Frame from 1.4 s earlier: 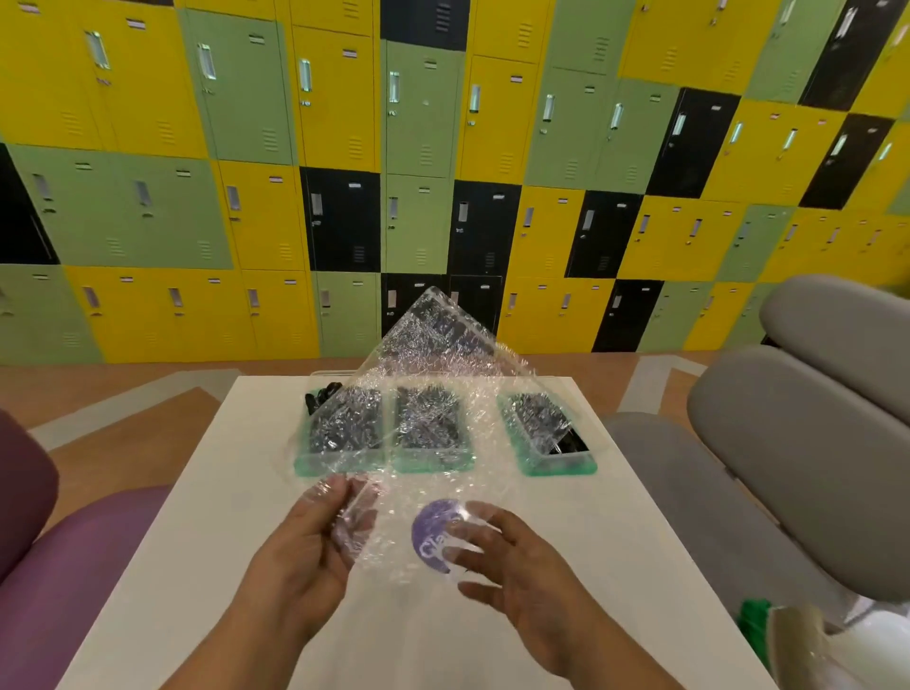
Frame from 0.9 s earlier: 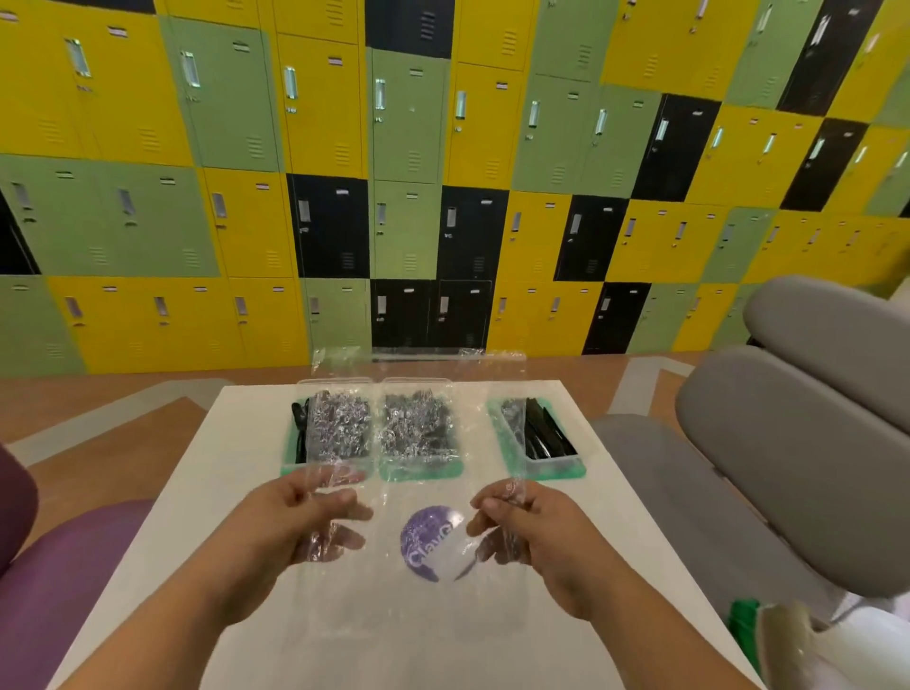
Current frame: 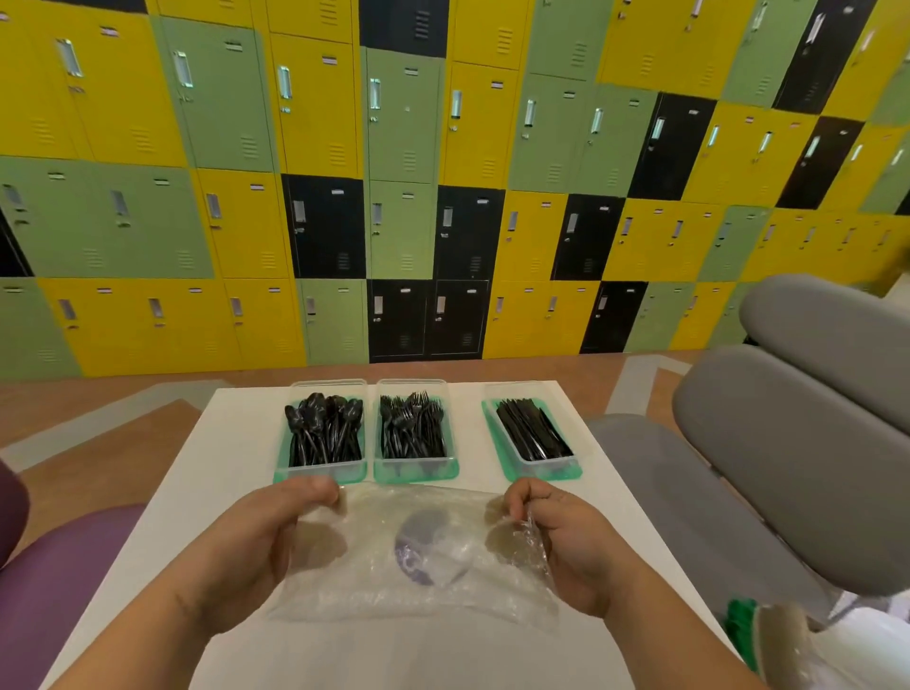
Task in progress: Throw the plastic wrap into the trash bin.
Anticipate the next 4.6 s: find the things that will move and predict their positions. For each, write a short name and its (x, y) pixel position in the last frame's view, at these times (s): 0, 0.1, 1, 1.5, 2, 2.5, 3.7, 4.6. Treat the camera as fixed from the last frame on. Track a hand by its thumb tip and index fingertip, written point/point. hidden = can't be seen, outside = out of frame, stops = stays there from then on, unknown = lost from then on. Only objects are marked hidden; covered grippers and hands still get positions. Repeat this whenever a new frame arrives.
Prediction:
clear plastic wrap: (415, 552) (419, 561) (430, 501) (440, 506) (420, 520) (449, 573) (425, 526) (448, 546)
left hand: (340, 490)/(341, 516) (348, 541)/(348, 515) (410, 500)/(410, 497) (431, 533)/(414, 549) (400, 507)/(394, 494) (386, 560)/(403, 555) (429, 542)/(423, 513) (444, 568)/(438, 536)
right hand: (516, 525)/(514, 521) (519, 503)/(502, 508) (466, 457)/(469, 473) (483, 464)/(480, 492) (469, 512)/(471, 525) (483, 544)/(481, 532) (448, 523)/(432, 505) (499, 520)/(475, 518)

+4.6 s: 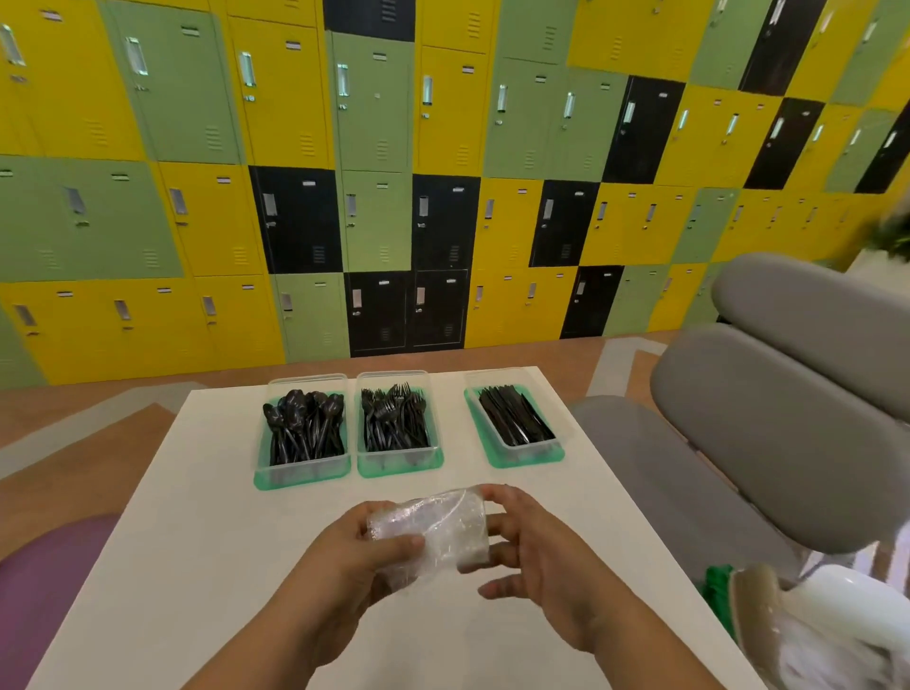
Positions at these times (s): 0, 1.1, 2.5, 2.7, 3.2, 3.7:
clear plastic wrap: (431, 534) (838, 648) (832, 647) (827, 651) (817, 655) (835, 668)
left hand: (428, 555)/(421, 525) (747, 553)/(742, 557) (706, 554)/(706, 562) (700, 556)/(700, 562) (701, 557)/(690, 562) (671, 551)/(671, 557)
right hand: (480, 504)/(457, 504) (883, 682)/(872, 674) (838, 630)/(909, 642) (847, 646)/(878, 641) (845, 632)/(847, 635) (790, 634)/(797, 619)

